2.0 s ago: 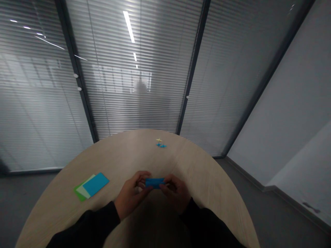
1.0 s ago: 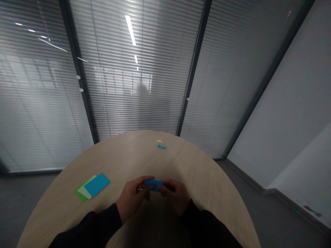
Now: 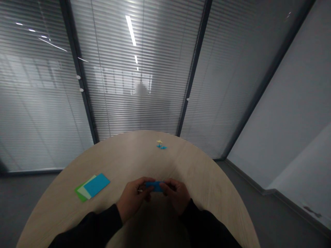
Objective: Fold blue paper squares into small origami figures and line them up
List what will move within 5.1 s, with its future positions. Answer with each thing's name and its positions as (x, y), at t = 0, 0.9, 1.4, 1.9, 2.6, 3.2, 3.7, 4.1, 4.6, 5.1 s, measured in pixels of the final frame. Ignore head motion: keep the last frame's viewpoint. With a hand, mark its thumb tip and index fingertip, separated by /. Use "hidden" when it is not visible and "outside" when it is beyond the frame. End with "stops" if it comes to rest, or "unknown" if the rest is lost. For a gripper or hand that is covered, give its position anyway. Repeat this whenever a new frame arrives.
blue paper square: (155, 186) (153, 194) (154, 189) (155, 188) (156, 184) (156, 184) (168, 173) (155, 179) stops
left hand: (152, 186)/(154, 182) (157, 200)/(156, 203) (157, 194)/(155, 204) (157, 195)/(157, 201) (156, 189)/(156, 197) (154, 190)/(153, 198) (152, 183)/(151, 192) stops
right hand: (160, 182)/(161, 189) (156, 190)/(158, 193) (155, 189)/(156, 189) (156, 188)/(157, 192) (155, 188)/(156, 193) (169, 173)/(167, 178) (168, 175)/(171, 182) (157, 181)/(158, 186) (159, 183)/(159, 171) (158, 183)/(158, 178)

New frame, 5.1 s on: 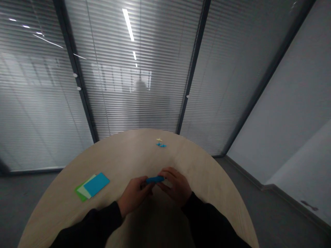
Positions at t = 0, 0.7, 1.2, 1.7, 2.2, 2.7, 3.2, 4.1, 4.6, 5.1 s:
blue paper square: (155, 180) (156, 188) (158, 188) (155, 184) (154, 188) stops
left hand: (154, 184)/(153, 191) (152, 178)/(153, 194) (158, 192)/(158, 190) (153, 181)/(157, 186) (154, 184)/(157, 187) (159, 196)/(157, 182) (157, 192)/(160, 185) (156, 190)/(160, 182) (155, 190)/(160, 181) (156, 191)/(159, 191)
right hand: (159, 184)/(158, 178) (161, 189)/(156, 190) (163, 192)/(160, 191) (163, 189)/(159, 186) (160, 196)/(157, 189) (161, 189)/(163, 186) (160, 187)/(161, 183) (161, 183)/(161, 186) stops

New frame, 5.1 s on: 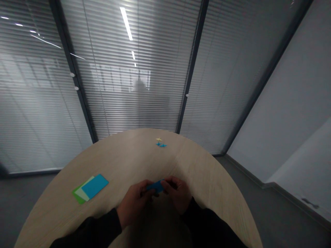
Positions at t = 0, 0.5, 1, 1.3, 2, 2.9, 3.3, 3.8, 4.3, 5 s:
blue paper square: (155, 187) (153, 192) (154, 194) (153, 195) (156, 187) (155, 184) (165, 176) (158, 185) stops
left hand: (156, 190)/(158, 190) (158, 196)/(158, 203) (158, 198)/(158, 206) (157, 203)/(159, 209) (158, 196)/(158, 202) (159, 191)/(158, 198) (156, 185)/(155, 193) stops
right hand: (161, 181)/(162, 186) (158, 187)/(160, 191) (157, 189)/(159, 192) (156, 190)/(158, 193) (158, 188)/(161, 192) (157, 185)/(159, 191) (166, 176)/(171, 185) (159, 184)/(163, 190) (162, 182)/(160, 176) (165, 188)/(161, 185)

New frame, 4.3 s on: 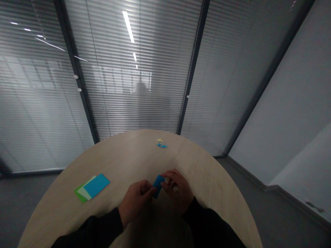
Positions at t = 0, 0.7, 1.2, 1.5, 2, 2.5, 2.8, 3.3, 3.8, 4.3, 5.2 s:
left hand: (156, 188)/(153, 195) (157, 187)/(154, 193) (155, 186)/(156, 185) (152, 181)/(154, 188) (156, 191)/(155, 180) (155, 187)/(153, 178) (155, 186)/(155, 181) (157, 189)/(158, 185) (156, 189)/(158, 185) (154, 184)/(154, 183) (151, 181)/(151, 179)
right hand: (163, 183)/(160, 176) (166, 188)/(161, 185) (166, 191)/(161, 188) (164, 189)/(161, 186) (164, 184)/(165, 183) (159, 188)/(165, 188) (158, 187)/(160, 182) (158, 186)/(158, 188) (158, 186)/(160, 189) (160, 184)/(162, 188) (161, 182)/(164, 186)

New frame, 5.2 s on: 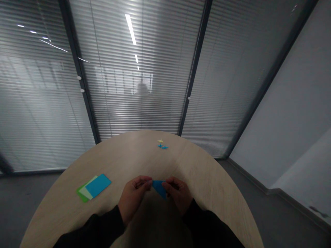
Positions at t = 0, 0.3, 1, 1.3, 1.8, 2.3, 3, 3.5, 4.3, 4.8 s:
blue paper square: (159, 187) (159, 187) (157, 186) (158, 183) (157, 181) (158, 181) (156, 183) (151, 187) (150, 192) (155, 188)
left hand: (152, 182)/(152, 180) (154, 182)/(154, 177) (157, 184)/(157, 192) (158, 184)/(157, 193) (161, 188)/(164, 193) (162, 191)/(164, 195) (155, 181)/(156, 188) (150, 176)/(150, 185) (151, 179)/(152, 186) (153, 179)/(154, 187)
right hand: (163, 183)/(165, 187) (162, 183)/(164, 187) (162, 183)/(164, 188) (163, 182)/(165, 187) (163, 181)/(164, 187) (164, 180)/(164, 186) (162, 182)/(163, 187) (153, 195)/(156, 198) (152, 200)/(156, 203) (155, 191)/(157, 196)

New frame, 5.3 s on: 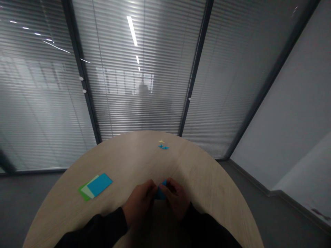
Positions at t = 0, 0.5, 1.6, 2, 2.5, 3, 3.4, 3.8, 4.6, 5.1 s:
blue paper square: (161, 191) (161, 190) (161, 180) (163, 182) (158, 185) (157, 183) (157, 184) (158, 185) (156, 185) (156, 188)
left hand: (157, 186)/(156, 195) (156, 186)/(155, 196) (156, 188)/(155, 179) (155, 190)/(160, 178) (155, 182)/(155, 186) (151, 181)/(154, 174) (157, 190)/(155, 176) (158, 189)/(158, 179) (160, 189)/(160, 178) (161, 189)/(160, 184)
right hand: (160, 184)/(164, 191) (176, 171)/(172, 178) (161, 186)/(166, 191) (159, 190)/(164, 193) (161, 186)/(164, 190) (166, 188)/(161, 182) (160, 189)/(163, 190) (159, 189)/(162, 184) (160, 185)/(162, 188) (160, 186)/(162, 190)

